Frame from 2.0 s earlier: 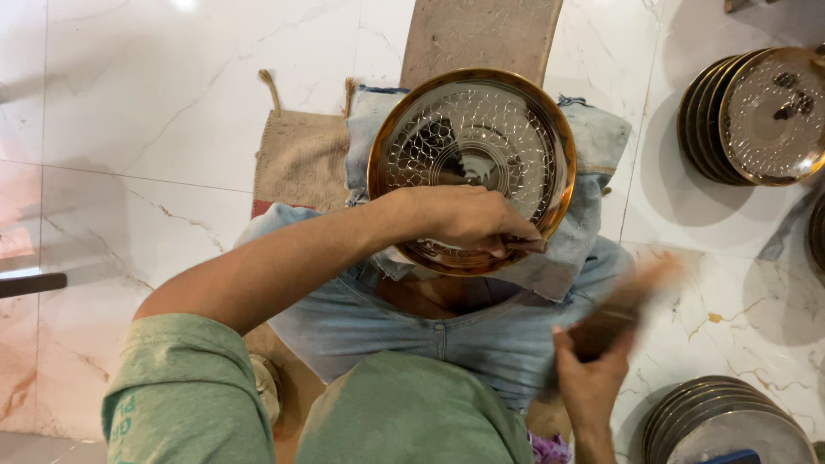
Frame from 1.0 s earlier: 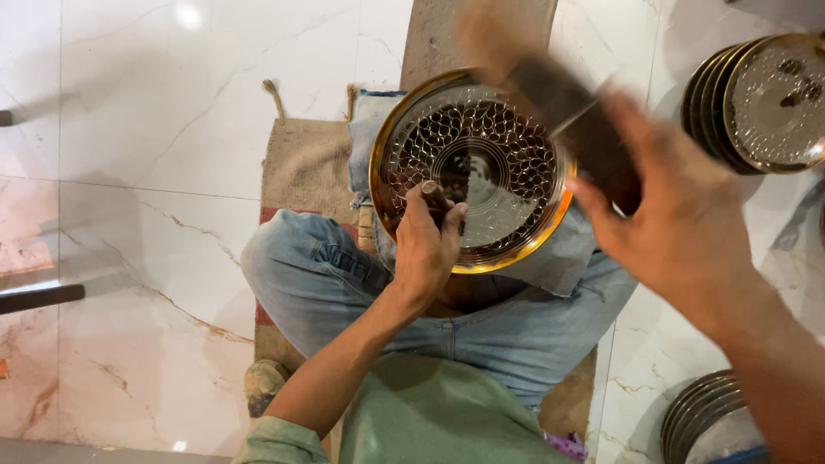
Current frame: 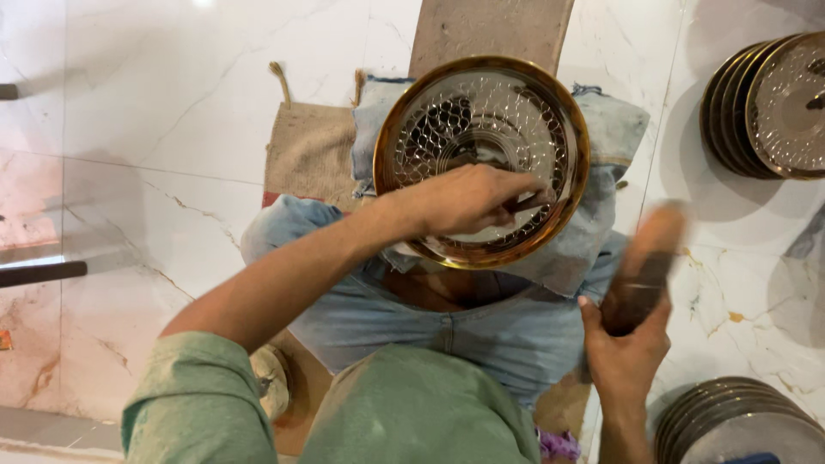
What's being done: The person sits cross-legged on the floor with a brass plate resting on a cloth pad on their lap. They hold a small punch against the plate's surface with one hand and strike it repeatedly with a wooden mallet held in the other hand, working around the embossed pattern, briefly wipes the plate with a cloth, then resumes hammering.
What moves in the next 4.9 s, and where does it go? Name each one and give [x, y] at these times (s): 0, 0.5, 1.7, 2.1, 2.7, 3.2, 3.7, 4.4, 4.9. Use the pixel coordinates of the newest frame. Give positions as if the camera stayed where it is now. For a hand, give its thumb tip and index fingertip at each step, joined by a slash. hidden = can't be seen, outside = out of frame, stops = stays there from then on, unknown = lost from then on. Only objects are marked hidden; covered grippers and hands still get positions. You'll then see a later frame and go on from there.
wooden mallet stick: [635, 286] [665, 259] [658, 147] [684, 271] [620, 258] [627, 147] [598, 160] [596, 175] [713, 266]
small metal punch: [526, 202] [520, 204] [496, 178] [527, 208] [531, 201] [474, 171] [476, 172] [427, 173] [477, 186]
left hand: [509, 220]/[543, 193] [506, 223]/[536, 193] [501, 199]/[511, 167] [503, 217]/[535, 200] [508, 219]/[551, 194] [485, 194]/[481, 167] [487, 189]/[490, 154] [454, 178]/[439, 156] [482, 217]/[486, 167]
right hand: [585, 299]/[656, 271] [596, 282]/[654, 237] [629, 222]/[661, 148] [589, 279]/[641, 258] [589, 271]/[659, 238] [624, 220]/[617, 140] [614, 210]/[633, 123] [571, 221]/[629, 155] [602, 248]/[677, 231]

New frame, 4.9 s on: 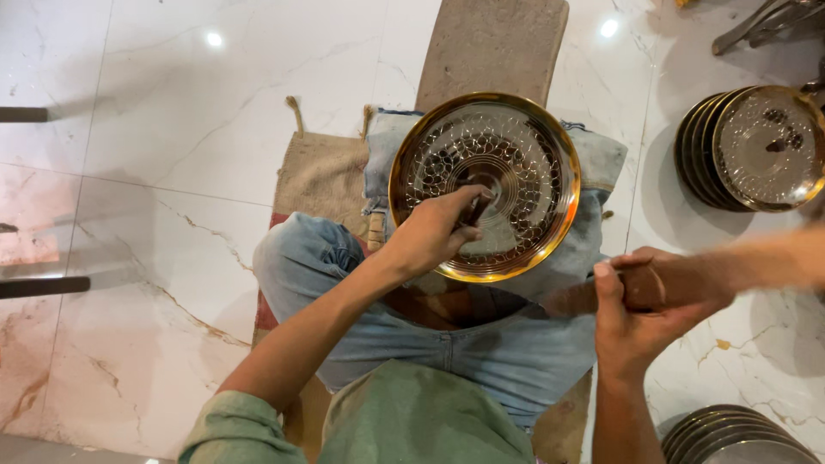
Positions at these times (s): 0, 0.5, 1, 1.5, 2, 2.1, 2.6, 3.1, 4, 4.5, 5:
wooden mallet stick: [690, 277] [579, 207] [605, 227] [611, 226] [595, 295] [585, 305] [616, 160] [593, 257] [582, 198] [647, 217] [600, 224]
small metal punch: [476, 208] [472, 212] [434, 227] [455, 222] [514, 254] [507, 240] [453, 215] [500, 239] [467, 215] [482, 218] [438, 223]
left hand: [481, 236]/[484, 190] [475, 233]/[483, 203] [454, 231]/[437, 212] [473, 235]/[464, 205] [492, 272]/[525, 247] [500, 255]/[524, 226] [464, 232]/[453, 202] [485, 260]/[500, 234] [468, 235]/[477, 206] [478, 242]/[487, 202] [457, 234]/[442, 218]
right hand: [591, 262]/[656, 247] [579, 247]/[602, 179] [578, 225]/[517, 157] [590, 230]/[589, 160] [571, 319]/[612, 284] [560, 330]/[609, 292] [568, 205]/[643, 131] [571, 289]/[612, 233] [574, 247]/[613, 170] [592, 244]/[654, 203] [581, 229]/[522, 165]

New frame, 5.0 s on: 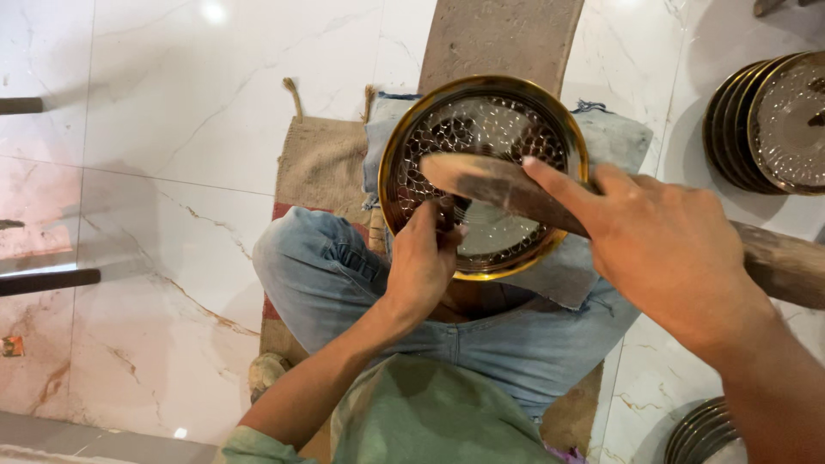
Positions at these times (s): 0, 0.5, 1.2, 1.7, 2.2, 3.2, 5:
embossed brass-rimmed plate: [482, 178] [482, 178] [482, 178] [482, 178] [482, 178] [639, 239] outside
wooden mallet stick: [619, 222] [621, 202] [633, 257] [638, 235] [621, 240] [743, 309] hidden
small metal punch: [443, 217] [453, 219] [484, 213] [464, 214] [475, 216] [320, 223] [338, 216]
left hand: [463, 227]/[447, 211] [467, 227]/[455, 199] [489, 237]/[490, 195] [475, 228]/[467, 196] [477, 227]/[477, 198] [350, 229]/[335, 213] [362, 218]/[349, 203]
right hand: [597, 226]/[533, 157] [598, 216]/[538, 154] [600, 301]/[659, 241] [633, 246]/[577, 175] [594, 245]/[570, 178] [714, 289]/[729, 258] unknown

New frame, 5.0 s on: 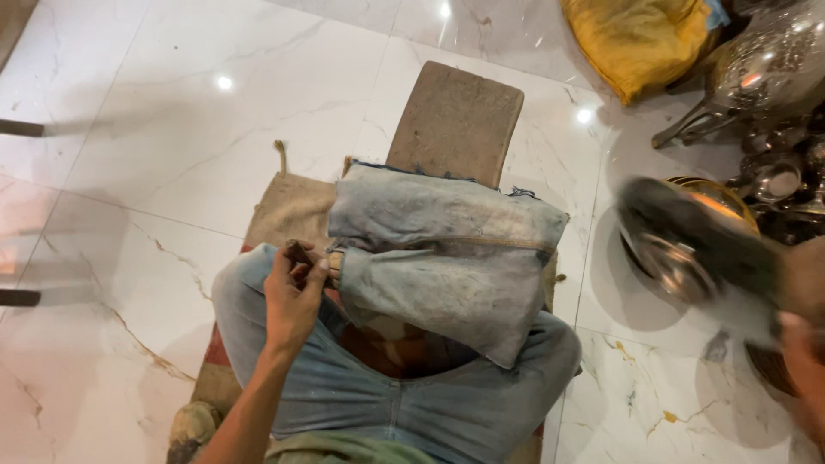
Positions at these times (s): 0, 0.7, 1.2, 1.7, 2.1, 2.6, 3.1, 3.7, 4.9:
smooth brass-rimmed plate: hidden [400, 263] [430, 238] [434, 237] [435, 236] [435, 238] [433, 232] [439, 239] [439, 236]
wooden mallet stick: hidden [487, 331] [558, 319] [563, 439] [569, 426] stops
small metal punch: [300, 258] [311, 263] [343, 235] [339, 231] [356, 214] [367, 219] [365, 227] [371, 225] [343, 213]
purple, white and blue rag: outside outside outside outside outside [409, 243] [341, 254] [431, 237] [536, 448]
left hand: [321, 262]/[313, 248] [330, 273]/[328, 252] [359, 242]/[352, 216] [354, 241]/[350, 218] [366, 214]/[363, 208] [375, 217]/[374, 216] [371, 226]/[370, 220] [375, 226]/[373, 220] [358, 213]/[356, 211]

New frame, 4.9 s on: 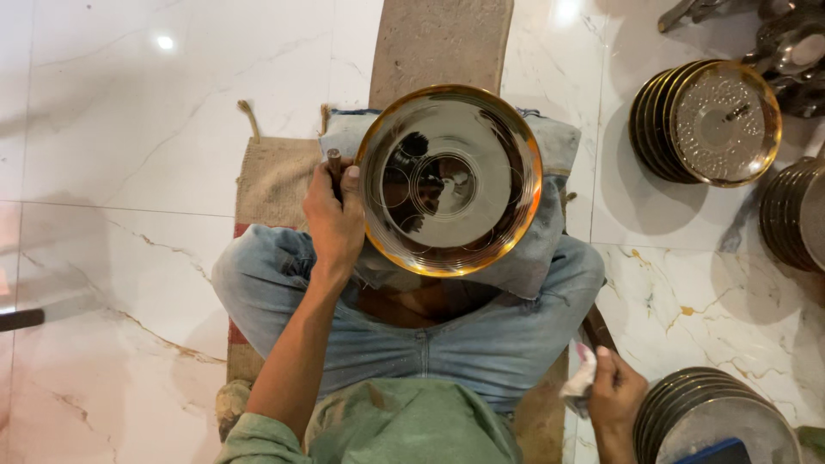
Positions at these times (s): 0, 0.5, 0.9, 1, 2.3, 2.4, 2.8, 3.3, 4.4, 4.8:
wooden mallet stick: [599, 335] [600, 338] [628, 302] [676, 302] [580, 241] [549, 202] [500, 191] [565, 244] [639, 290] [590, 242]
small metal punch: [335, 171] [307, 185] [376, 186] [395, 191] [454, 206] [431, 203] [408, 219] [467, 192] [491, 227] [480, 209]
purple, white and blue rag: [581, 378] [562, 415] stops
left hand: [352, 169]/[348, 167] [329, 188]/[322, 173] [402, 197]/[387, 186] [418, 196]/[403, 186] [455, 227]/[465, 200] [445, 221]/[438, 196] [434, 220]/[414, 216] [465, 215]/[469, 189] [470, 241]/[505, 219] [463, 229]/[488, 202]
right hand: [599, 341]/[588, 355] [590, 351]/[629, 321] [609, 321]/[627, 321] [615, 318]/[638, 319] [565, 253]/[572, 185] [576, 239]/[536, 180] [543, 212]/[459, 158] [578, 278]/[588, 220] [557, 302]/[615, 284] [553, 280]/[588, 221]

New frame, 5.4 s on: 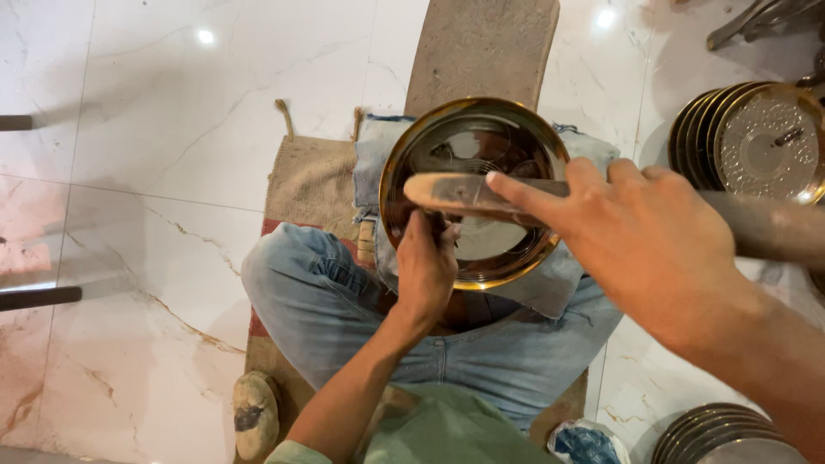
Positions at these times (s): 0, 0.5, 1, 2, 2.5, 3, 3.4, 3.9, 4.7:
wooden mallet stick: [619, 213] [508, 156] [603, 220] [622, 299] [620, 288] [593, 216] [606, 228] [568, 203] [576, 308]
small metal punch: [437, 226] [427, 225] [452, 216] [500, 222] [509, 236] [452, 218] [431, 229] [443, 223] [518, 256]
left hand: [455, 226]/[440, 219] [452, 222]/[434, 218] [471, 222]/[458, 211] [491, 243]/[511, 209] [493, 254]/[524, 230] [459, 233]/[453, 209] [454, 233]/[435, 219] [461, 231]/[449, 215] [496, 271]/[526, 248]
right hand: [581, 219]/[498, 153] [552, 201]/[501, 121] [598, 227]/[526, 167] [569, 325]/[645, 283] [571, 315]/[626, 261] [598, 253]/[550, 177] [594, 238]/[500, 185] [577, 223]/[507, 156] [564, 334]/[626, 295]

